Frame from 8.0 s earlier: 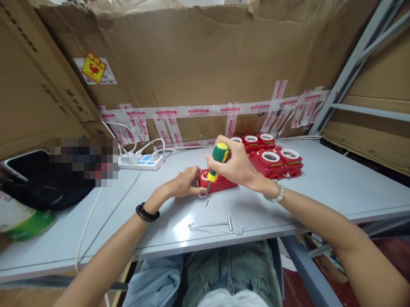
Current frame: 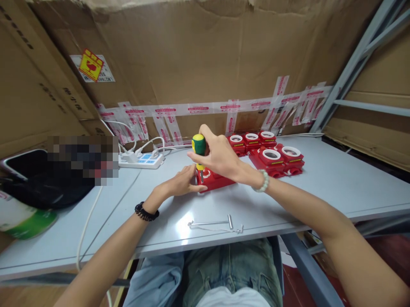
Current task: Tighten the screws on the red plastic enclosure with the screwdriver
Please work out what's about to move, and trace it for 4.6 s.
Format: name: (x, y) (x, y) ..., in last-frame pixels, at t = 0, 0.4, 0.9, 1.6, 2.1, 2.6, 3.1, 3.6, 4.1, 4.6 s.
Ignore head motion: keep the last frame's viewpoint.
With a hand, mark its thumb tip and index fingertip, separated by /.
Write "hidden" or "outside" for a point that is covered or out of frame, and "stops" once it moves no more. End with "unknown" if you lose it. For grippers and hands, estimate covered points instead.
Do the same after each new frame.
green and yellow screwdriver: (200, 159) (198, 156) (224, 199) (248, 175) (256, 158) (249, 155) (248, 160) (252, 152) (251, 155) (248, 155)
red plastic enclosure with white ring: (216, 179) (215, 181) (207, 178) (209, 177) (209, 177) (209, 177) (209, 177) (209, 177) (198, 165) (199, 167)
left hand: (207, 188)/(203, 174) (207, 188)/(203, 173) (194, 193)/(192, 176) (239, 242)/(234, 236) (219, 177)/(221, 179) (214, 171)/(215, 174) (214, 169)/(209, 179) (207, 170)/(208, 157) (200, 176)/(194, 152) (198, 180)/(192, 155)
right hand: (191, 154)/(199, 144) (192, 149)/(196, 140) (220, 208)/(220, 205) (240, 180)/(237, 179) (256, 130)/(259, 145) (263, 133)/(263, 141) (261, 146)/(262, 150) (260, 135)/(262, 140) (257, 139)/(259, 144) (257, 138)/(258, 142)

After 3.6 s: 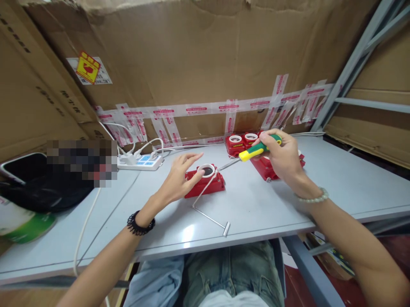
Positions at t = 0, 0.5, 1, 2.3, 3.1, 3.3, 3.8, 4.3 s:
green and yellow screwdriver: (250, 153) (249, 156) (247, 156) (230, 170) (229, 170) (229, 170) (233, 163) (234, 195)
red plastic enclosure with white ring: (205, 181) (194, 167) (194, 170) (186, 178) (187, 179) (187, 178) (187, 179) (184, 173)
left hand: (204, 172)/(206, 158) (198, 178)/(192, 154) (196, 182)/(189, 156) (197, 183)/(192, 165) (202, 183)/(206, 183) (202, 183)/(206, 183) (201, 184)/(206, 182) (194, 177)/(200, 175)
right hand: (258, 135)/(260, 141) (255, 139)/(257, 144) (255, 139)/(257, 143) (235, 164)/(240, 165) (234, 163)/(239, 165) (232, 160)/(241, 167) (233, 151)/(242, 158) (224, 181)/(232, 182)

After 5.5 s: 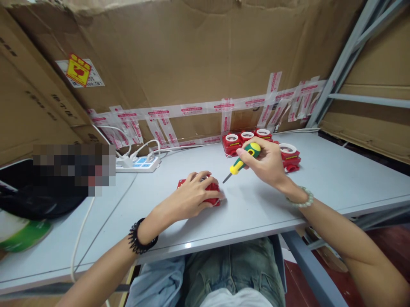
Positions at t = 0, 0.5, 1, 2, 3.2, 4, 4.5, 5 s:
green and yellow screwdriver: (240, 164) (240, 156) (236, 158) (236, 167) (233, 180) stops
red plastic enclosure with white ring: (200, 191) (202, 190) (202, 190) (190, 184) stops
left hand: (213, 202)/(224, 197) (191, 162)/(193, 154) (200, 179)/(201, 166) (191, 196)/(196, 174) stops
right hand: (236, 150)/(244, 155) (236, 152)/(239, 148) (233, 156)/(236, 153) (241, 171)/(241, 170) (232, 181)/(237, 185) (230, 191)/(231, 181) (229, 192)/(229, 183) (227, 185)/(226, 184)

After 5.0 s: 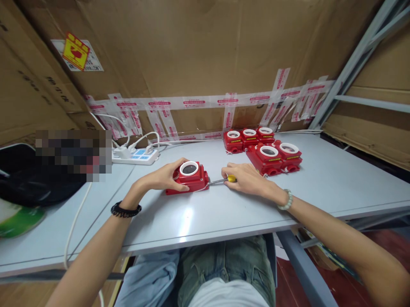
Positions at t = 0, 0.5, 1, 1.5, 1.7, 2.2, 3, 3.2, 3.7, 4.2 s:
green and yellow screwdriver: (231, 179) (232, 176) (204, 183) (238, 212) (238, 219) (237, 179) (225, 149) (248, 149) (233, 155) (232, 157)
red plastic enclosure with white ring: (188, 177) (182, 171) (175, 156) (201, 177) (202, 180) (201, 182) (201, 182) (205, 180) stops
metal T-handle key with string: hidden (181, 187) (185, 187) (212, 216) (212, 220) (214, 224) stops
left hand: (190, 189)/(193, 169) (184, 181)/(187, 160) (178, 168)/(176, 147) (202, 189)/(204, 166) (205, 193)/(207, 169) (203, 178)/(205, 157) (204, 162)/(205, 160) (213, 182)/(211, 158) (214, 189)/(213, 166) (213, 189)/(213, 165)
right hand: (227, 182)/(226, 180) (226, 181)/(225, 179) (201, 188)/(196, 185) (229, 219)/(223, 215) (229, 227)/(224, 220) (223, 186)/(224, 183) (226, 143)/(231, 142) (240, 128)/(250, 143) (226, 140)/(238, 150) (223, 145)/(230, 147)

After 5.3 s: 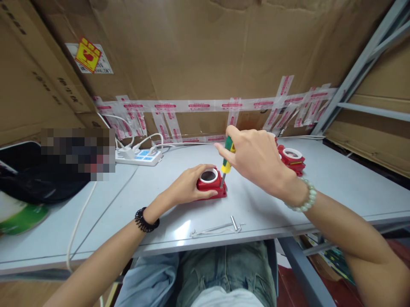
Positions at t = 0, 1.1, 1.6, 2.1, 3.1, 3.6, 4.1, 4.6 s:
right hand: (216, 146)/(227, 146) (217, 159)/(214, 149) (216, 151)/(222, 144) (222, 155)/(215, 146) (221, 160)/(214, 137) (222, 160)/(216, 141) (221, 157)/(222, 137) (220, 158)/(217, 139)

